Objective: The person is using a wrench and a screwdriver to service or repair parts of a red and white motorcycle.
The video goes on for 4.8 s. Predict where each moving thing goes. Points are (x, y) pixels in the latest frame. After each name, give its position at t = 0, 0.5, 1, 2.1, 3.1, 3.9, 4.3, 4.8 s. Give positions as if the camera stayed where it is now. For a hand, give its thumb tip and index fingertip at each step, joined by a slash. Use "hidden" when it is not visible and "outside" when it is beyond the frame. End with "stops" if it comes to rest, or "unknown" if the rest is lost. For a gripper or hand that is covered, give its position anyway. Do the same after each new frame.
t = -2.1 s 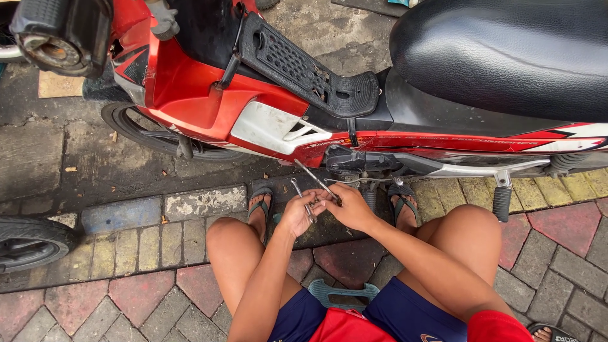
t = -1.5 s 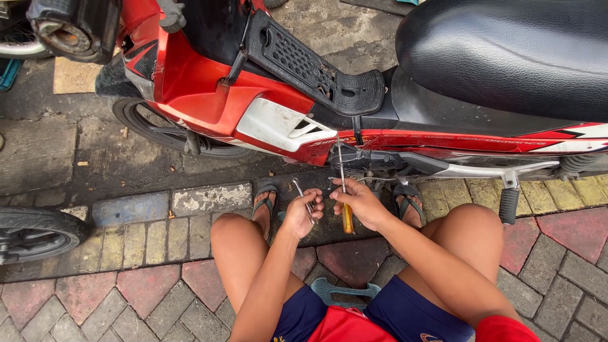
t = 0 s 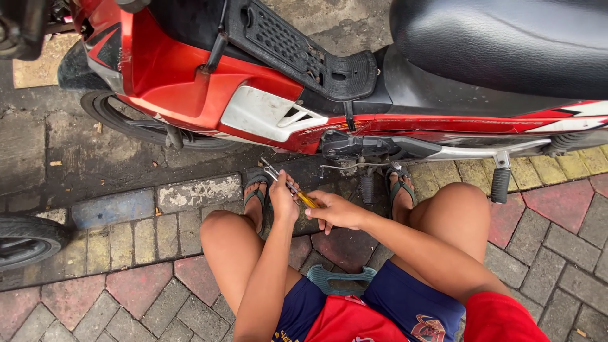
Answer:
yellow-handled screwdriver: (293, 189) (310, 191) (254, 141) (214, 98) stops
silver wrench: (282, 183) (302, 176) (239, 124) (207, 68) (201, 72) stops
left hand: (281, 170)/(288, 180) (305, 157)/(307, 177) (250, 114)/(254, 100) (218, 68)/(208, 62) (213, 74)/(196, 66) (212, 76)/(201, 66) (211, 75)/(202, 67) (215, 73)/(213, 71)
right hand: (308, 212)/(305, 198) (342, 191)/(337, 185) (372, 149)/(372, 138) (348, 138)/(358, 128) (347, 135)/(357, 128) (347, 134)/(356, 132) (348, 139)/(355, 133) (356, 141)/(355, 137)

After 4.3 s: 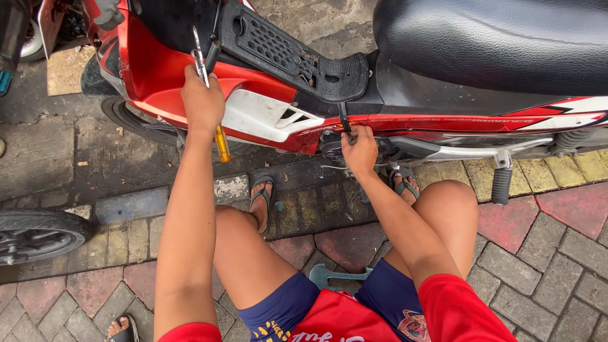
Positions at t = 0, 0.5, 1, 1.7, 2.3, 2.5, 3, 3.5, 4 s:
yellow-handled screwdriver: (211, 99) (207, 101) (208, 100) (203, 92) (203, 97) (210, 110) (258, 161) (259, 121) (263, 91)
silver wrench: (202, 74) (199, 75) (200, 75) (193, 67) (197, 72) (199, 83) (243, 154) (239, 109) (236, 86)
left hand: (208, 78)/(201, 70) (210, 75)/(209, 73) (212, 76)/(211, 75) (205, 67)/(208, 69) (206, 74)/(208, 81) (214, 87)/(214, 77) (257, 140)/(262, 135) (247, 94)/(253, 86) (237, 66)/(237, 59)
right hand: (345, 137)/(352, 131) (354, 139)/(353, 135) (336, 128)/(348, 118) (342, 126)/(349, 120) (344, 125)/(351, 117) (341, 126)/(350, 116) (370, 153)/(376, 139) (348, 123)/(344, 108) outside

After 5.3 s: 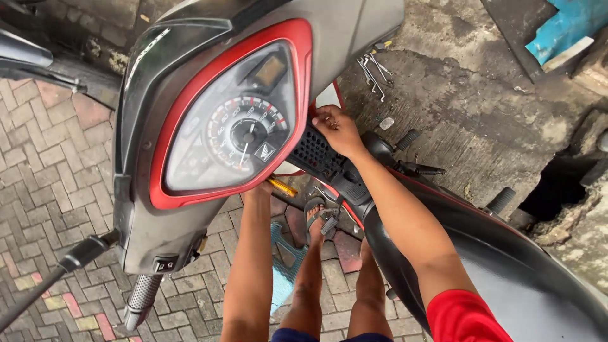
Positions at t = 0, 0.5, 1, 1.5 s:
yellow-handled screwdriver: (268, 180) (274, 180) (274, 180) (324, 229)
left hand: (242, 175)/(244, 181) (232, 181)/(233, 186) (244, 162)/(243, 165) (321, 202)/(327, 203)
right hand: (315, 121)/(318, 112) (309, 95)/(305, 100) (304, 84)/(305, 86) (385, 158)/(392, 152)

